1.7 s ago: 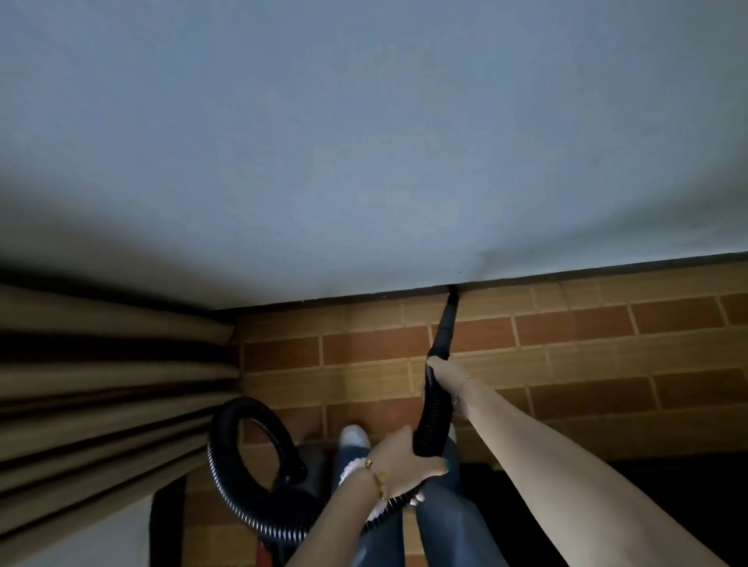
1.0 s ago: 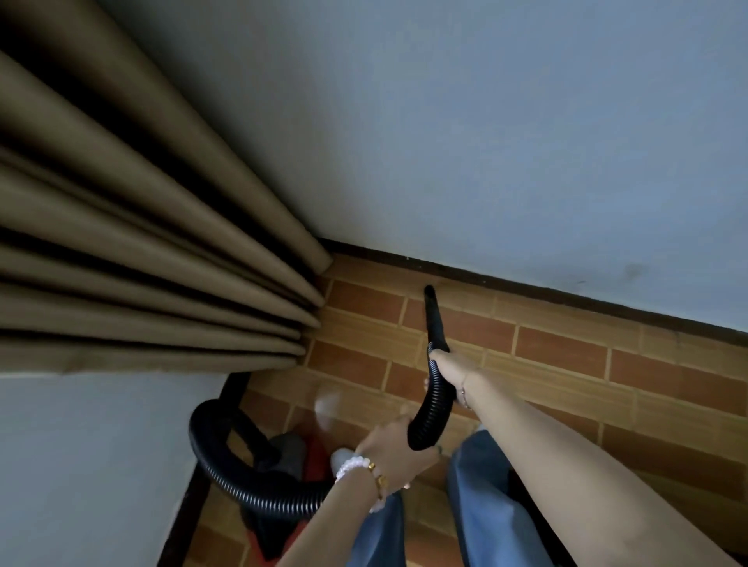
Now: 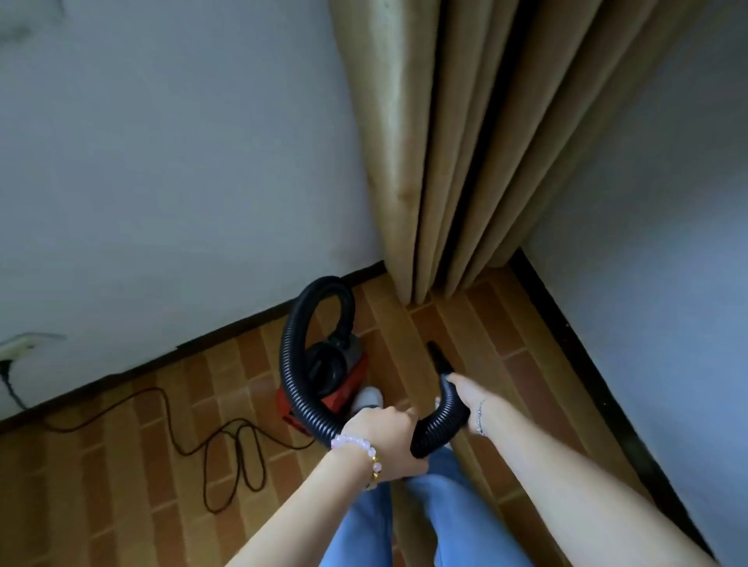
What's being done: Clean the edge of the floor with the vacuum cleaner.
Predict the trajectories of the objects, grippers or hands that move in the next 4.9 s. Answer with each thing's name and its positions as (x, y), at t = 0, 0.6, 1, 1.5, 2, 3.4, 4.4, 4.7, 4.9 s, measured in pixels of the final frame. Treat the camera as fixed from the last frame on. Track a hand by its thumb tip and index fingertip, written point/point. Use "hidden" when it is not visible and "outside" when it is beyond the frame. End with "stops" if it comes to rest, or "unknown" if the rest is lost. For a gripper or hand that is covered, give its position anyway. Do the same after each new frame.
black vacuum hose with crevice nozzle: (435, 430) (398, 454) (305, 440) (98, 474) outside outside outside outside outside
left hand: (424, 454)/(410, 426) (395, 494)/(365, 480) (290, 481)/(266, 476) (56, 518)/(48, 515) outside outside outside outside outside
right hand: (442, 379)/(438, 396) (384, 378)/(390, 390) (289, 368)/(301, 387) (107, 393)/(118, 410) (5, 475)/(31, 478) outside outside/(8, 457) outside outside

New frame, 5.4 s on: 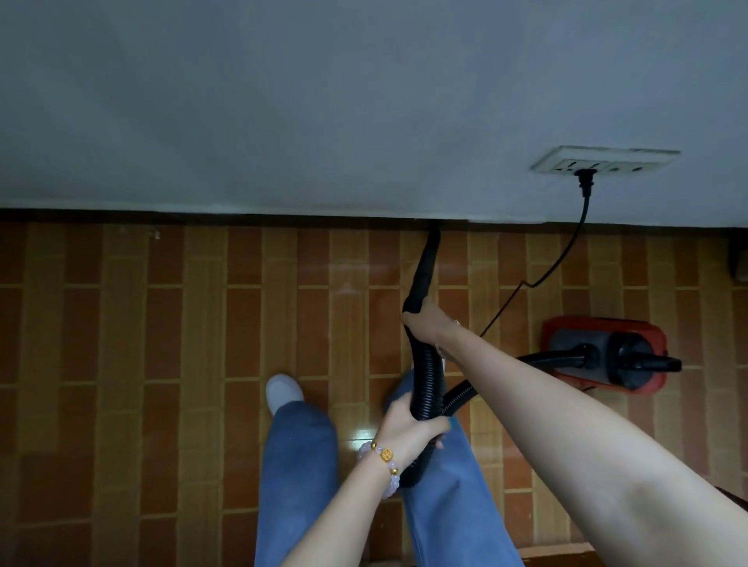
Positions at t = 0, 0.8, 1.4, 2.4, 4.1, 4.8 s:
black vacuum hose with crevice nozzle: (427, 386) (319, 388) (255, 397) (208, 358) (135, 308) (72, 339)
left hand: (448, 424)/(443, 414) (339, 403)/(332, 397) (271, 402)/(270, 392) (225, 364)/(222, 363) (138, 304)/(125, 316) (72, 357)/(57, 362)
right hand: (403, 315)/(418, 301) (289, 328)/(315, 289) (215, 355)/(221, 308) (144, 318)/(159, 309) (95, 286)/(120, 280) (40, 301)/(69, 297)

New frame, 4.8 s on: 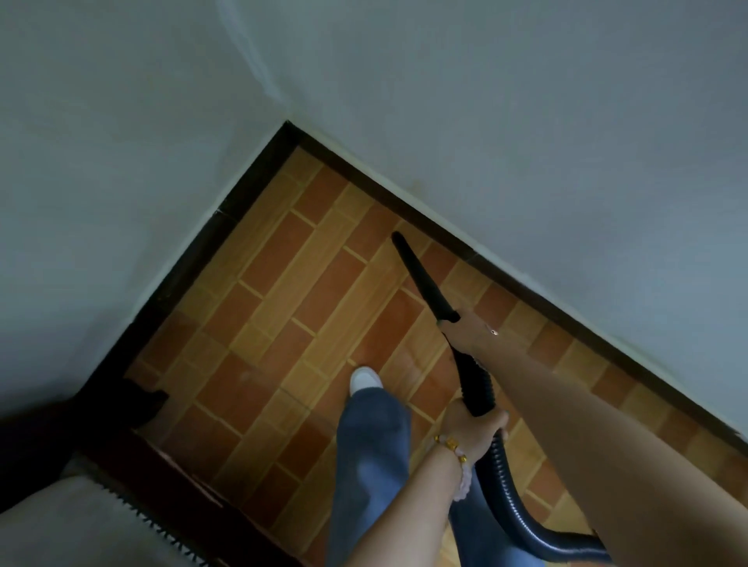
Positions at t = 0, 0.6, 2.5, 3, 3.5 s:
black vacuum hose with crevice nozzle: (477, 388) (585, 491) (447, 433) (373, 385) (362, 349)
left hand: (499, 421)/(502, 428) (624, 540)/(605, 536) unknown
right hand: (442, 322)/(445, 322) (567, 408)/(558, 417) (437, 352)/(451, 339) (354, 308)/(368, 293) (340, 282)/(351, 275)

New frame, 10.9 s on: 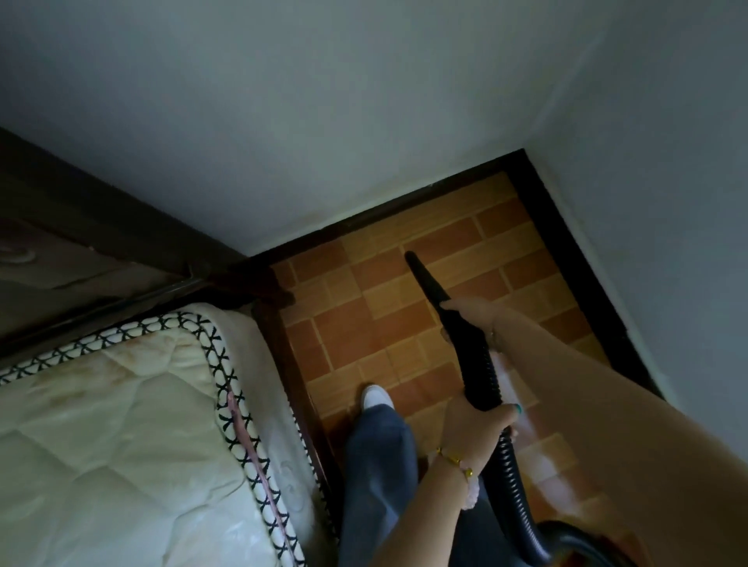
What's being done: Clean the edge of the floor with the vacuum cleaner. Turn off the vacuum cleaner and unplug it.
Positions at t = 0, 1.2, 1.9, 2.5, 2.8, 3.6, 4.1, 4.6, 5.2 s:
black vacuum hose with crevice nozzle: (482, 383) outside outside outside outside outside outside outside outside
left hand: (518, 413)/(505, 409) outside outside outside outside outside outside outside outside
right hand: (434, 306)/(436, 313) outside outside outside outside outside outside outside outside

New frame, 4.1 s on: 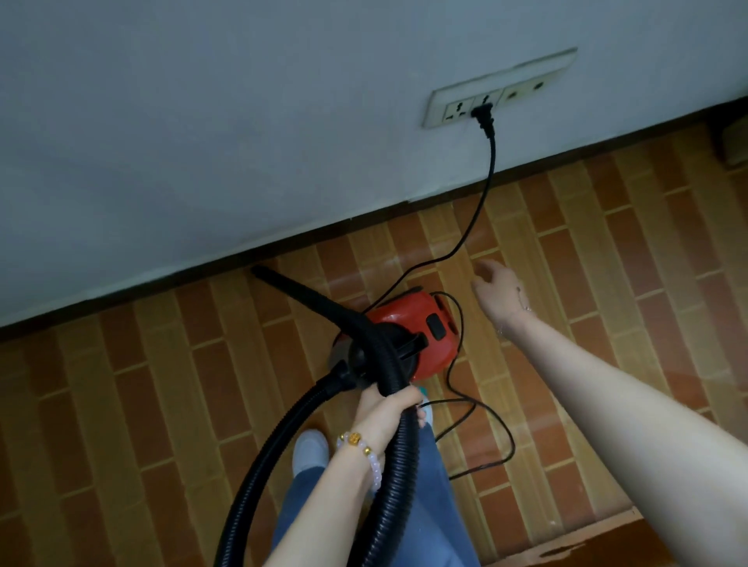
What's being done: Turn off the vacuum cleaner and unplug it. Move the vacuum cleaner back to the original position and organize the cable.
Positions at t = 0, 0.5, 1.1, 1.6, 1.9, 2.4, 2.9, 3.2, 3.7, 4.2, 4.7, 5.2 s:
red canister vacuum cleaner: (400, 341) (400, 341) (400, 341) (400, 341) (400, 341) (388, 343) (393, 342) (393, 342) (401, 359) (481, 435) outside outside
black vacuum hose with crevice nozzle: (401, 421) (430, 406) (431, 404) (416, 442) (351, 499) (358, 500) (343, 489) (338, 488) (323, 499) outside hidden hidden
black power cord with plug: (473, 222) (479, 204) (485, 207) (473, 305) (406, 314) (388, 298) (387, 287) (384, 285) (399, 299) (551, 363) outside outside
left hand: (425, 394)/(418, 391) (459, 378)/(446, 372) (460, 378)/(447, 368) (439, 412)/(429, 403) (367, 464)/(360, 458) (386, 462)/(377, 469) (362, 444)/(355, 441) (357, 447)/(350, 441) (345, 447)/(337, 449) outside unknown
right hand: (477, 277)/(476, 256) (491, 144)/(483, 147) (487, 152)/(488, 153) (476, 277)/(465, 280) (422, 327)/(414, 325) (398, 356)/(391, 347) (399, 368)/(388, 339) (397, 369)/(384, 341) (401, 394)/(402, 370) (484, 525)/(490, 478) outside unknown

